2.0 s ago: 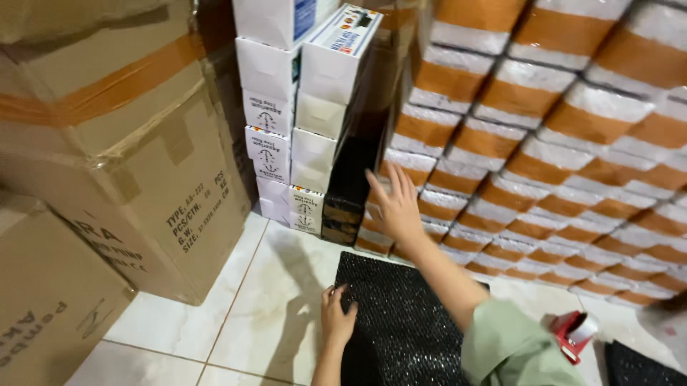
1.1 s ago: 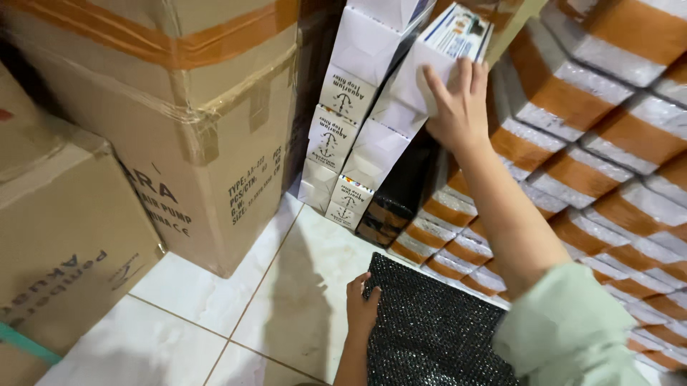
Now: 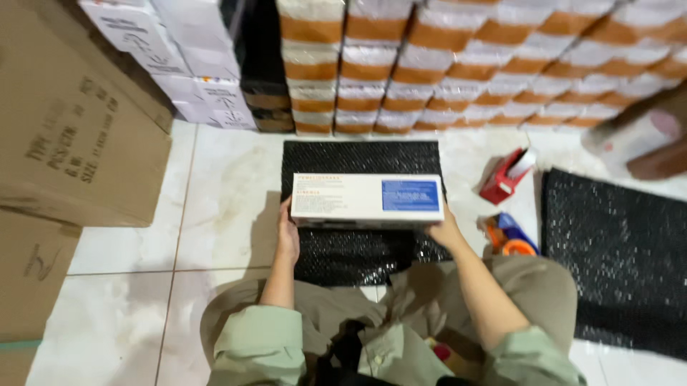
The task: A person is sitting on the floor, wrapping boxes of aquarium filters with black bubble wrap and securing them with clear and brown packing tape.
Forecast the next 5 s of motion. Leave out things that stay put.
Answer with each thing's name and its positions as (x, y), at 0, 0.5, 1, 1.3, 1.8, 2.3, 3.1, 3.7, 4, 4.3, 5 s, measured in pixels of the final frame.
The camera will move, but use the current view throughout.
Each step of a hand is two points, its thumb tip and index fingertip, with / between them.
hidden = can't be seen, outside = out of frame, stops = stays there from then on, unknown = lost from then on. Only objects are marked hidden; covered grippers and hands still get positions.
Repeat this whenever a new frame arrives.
white and blue aquarium filter box: (367, 199) (376, 198) (375, 193) (375, 194) (373, 196) (373, 196) (375, 187) (375, 186) (377, 192) (376, 201) (374, 216)
black bubble wrap sheet: (363, 231) (363, 231) (363, 231) (363, 231) (368, 202) (367, 189) (370, 179) (368, 178) (374, 181) (373, 187) (373, 196)
left hand: (284, 212)/(293, 199) (301, 206)/(308, 203) (314, 213)/(310, 210) (315, 211)/(311, 209) (361, 291)/(357, 267) (344, 249)/(348, 245) (380, 205)/(368, 199) (374, 202)/(363, 200) (374, 209)/(364, 207) (372, 224)/(364, 220) (376, 224)/(364, 220)
right hand: (424, 231)/(433, 191) (430, 218)/(430, 195) (439, 200)/(429, 203) (436, 202)/(424, 206) (416, 238)/(411, 236) (402, 245)/(399, 246) (411, 212)/(414, 202) (458, 191)/(464, 188) (394, 214)/(401, 203) (370, 234)/(374, 207) (368, 243)/(377, 214)

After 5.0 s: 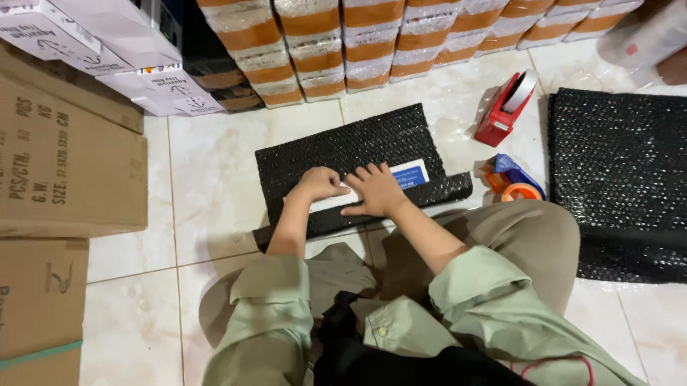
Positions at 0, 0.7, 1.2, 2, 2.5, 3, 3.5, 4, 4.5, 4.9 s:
white and blue aquarium filter box: (354, 188) (353, 194) (357, 194) (404, 179) (394, 192) (385, 194) hidden hidden hidden hidden
black bubble wrap sheet: (352, 166) (357, 173) (366, 194) (349, 206) stops
left hand: (351, 199)/(340, 196) (336, 162)/(340, 156) (340, 204)/(342, 200) (364, 225)/(350, 191) (360, 217)/(356, 202) (350, 208)/(353, 205) (349, 219)/(354, 210) (346, 220)/(354, 212) stops
right hand: (344, 221)/(352, 188) (346, 223)/(354, 191) (343, 223)/(341, 182) (349, 217)/(355, 197) (463, 169)/(457, 167) (360, 248)/(351, 227) (360, 237)/(352, 229) (509, 100)/(512, 96) (513, 117)/(514, 121) (495, 138)/(494, 142)

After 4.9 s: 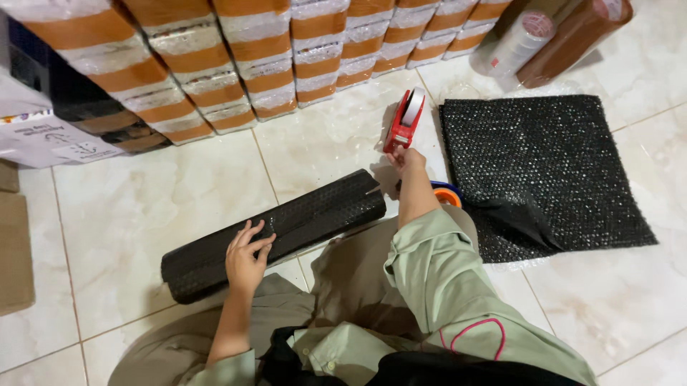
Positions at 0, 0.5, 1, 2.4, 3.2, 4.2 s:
white and blue aquarium filter box: hidden hidden hidden (190, 250) (231, 214) hidden
black bubble wrap sheet: (275, 235) (273, 241) (271, 240) (207, 241) (246, 238) (250, 247)
left hand: (270, 251)/(277, 244) (271, 256)/(275, 249) (268, 254)/(266, 256) (222, 299)/(172, 296) (258, 265)/(238, 245) (247, 246)/(228, 212)
right hand: (398, 149)/(398, 153) (388, 137)/(389, 143) (261, 243)/(270, 248) (255, 284)/(252, 191) (260, 234)/(257, 222) (258, 249)/(239, 241)

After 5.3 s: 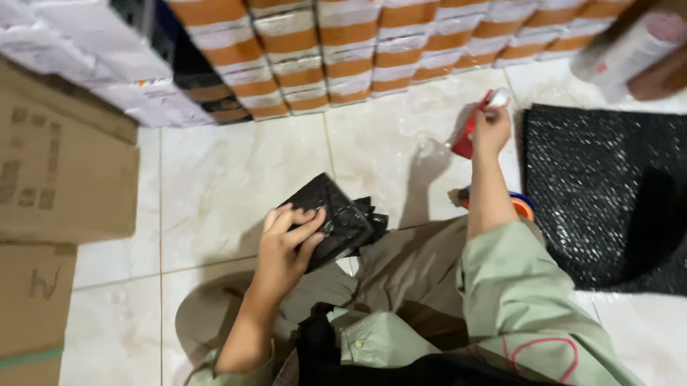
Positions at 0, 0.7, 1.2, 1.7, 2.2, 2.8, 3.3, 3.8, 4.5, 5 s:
white and blue aquarium filter box: hidden hidden hidden hidden hidden hidden hidden (343, 190) (398, 242) (389, 221)
black bubble wrap sheet: (331, 222) (345, 227) (334, 229) (323, 229) (324, 235) (331, 280) (297, 223) (336, 194) (388, 253) (388, 234)
left hand: (324, 240)/(325, 219) (333, 249)/(350, 248) (333, 250)/(344, 245) (341, 247)/(338, 244) (334, 265)/(340, 247) (312, 304)/(277, 259) (314, 296)/(251, 247) (354, 251)/(316, 226) (390, 308)/(392, 284) (383, 297)/(381, 261)
right hand: (478, 112)/(485, 105) (462, 147)/(465, 151) (356, 197)/(359, 200) (346, 235)/(373, 242) (341, 273)/(340, 192) (364, 243)/(344, 240) (347, 249)/(338, 204) (375, 236)/(377, 182) (395, 228)/(391, 167) (415, 296)/(416, 272)

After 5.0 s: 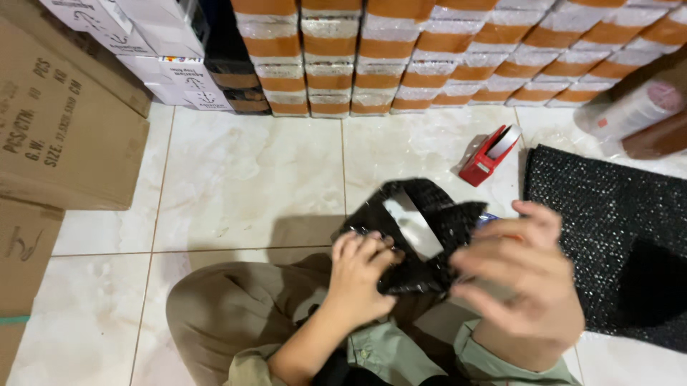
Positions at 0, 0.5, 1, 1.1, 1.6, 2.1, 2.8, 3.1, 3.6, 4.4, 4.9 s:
white and blue aquarium filter box: (411, 225) (376, 189) (365, 188) (360, 198) (346, 175) (356, 184) hidden hidden hidden hidden hidden
black bubble wrap sheet: (408, 238) (362, 194) (350, 194) (344, 197) (344, 200) (353, 204) (354, 210) (352, 208) (365, 210) (380, 231) (378, 225)
left hand: (394, 298)/(398, 263) (378, 251)/(366, 222) (366, 246)/(357, 224) (363, 242)/(348, 225) (348, 219)/(335, 192) (352, 235)/(341, 181) (350, 217)/(363, 214) (356, 215)/(365, 214) (379, 238)/(383, 218) (384, 262)/(399, 249) (394, 253)/(399, 242)
right hand: (449, 294)/(456, 270) (506, 202)/(514, 201) (381, 222)/(378, 187) (372, 226)/(369, 195) (362, 195)/(377, 168) (370, 207)/(371, 195) (373, 201)/(361, 168) (376, 199)/(363, 194) (460, 125)/(462, 115) (487, 167)/(486, 174) (446, 145)/(442, 151)

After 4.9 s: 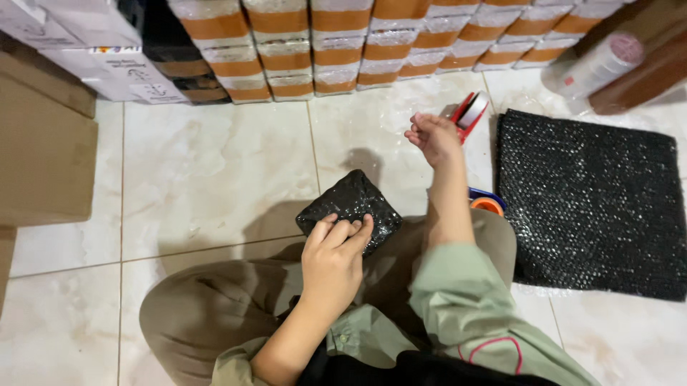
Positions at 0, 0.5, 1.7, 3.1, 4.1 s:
black bubble wrap sheet: (349, 212) (355, 216) (366, 209) (269, 179) (274, 207)
blue and orange tape gun with brown tape: (485, 203) (485, 203) (467, 154) (341, 226) (376, 240)
left hand: (368, 240)/(372, 228) (379, 242)/(385, 244) (373, 227)/(379, 182) (230, 171)/(205, 131) (339, 244)/(349, 205)
right hand: (416, 120)/(413, 126) (365, 218)/(400, 226) (466, 191)/(485, 118) (351, 254)/(337, 221) (387, 260)/(366, 213)

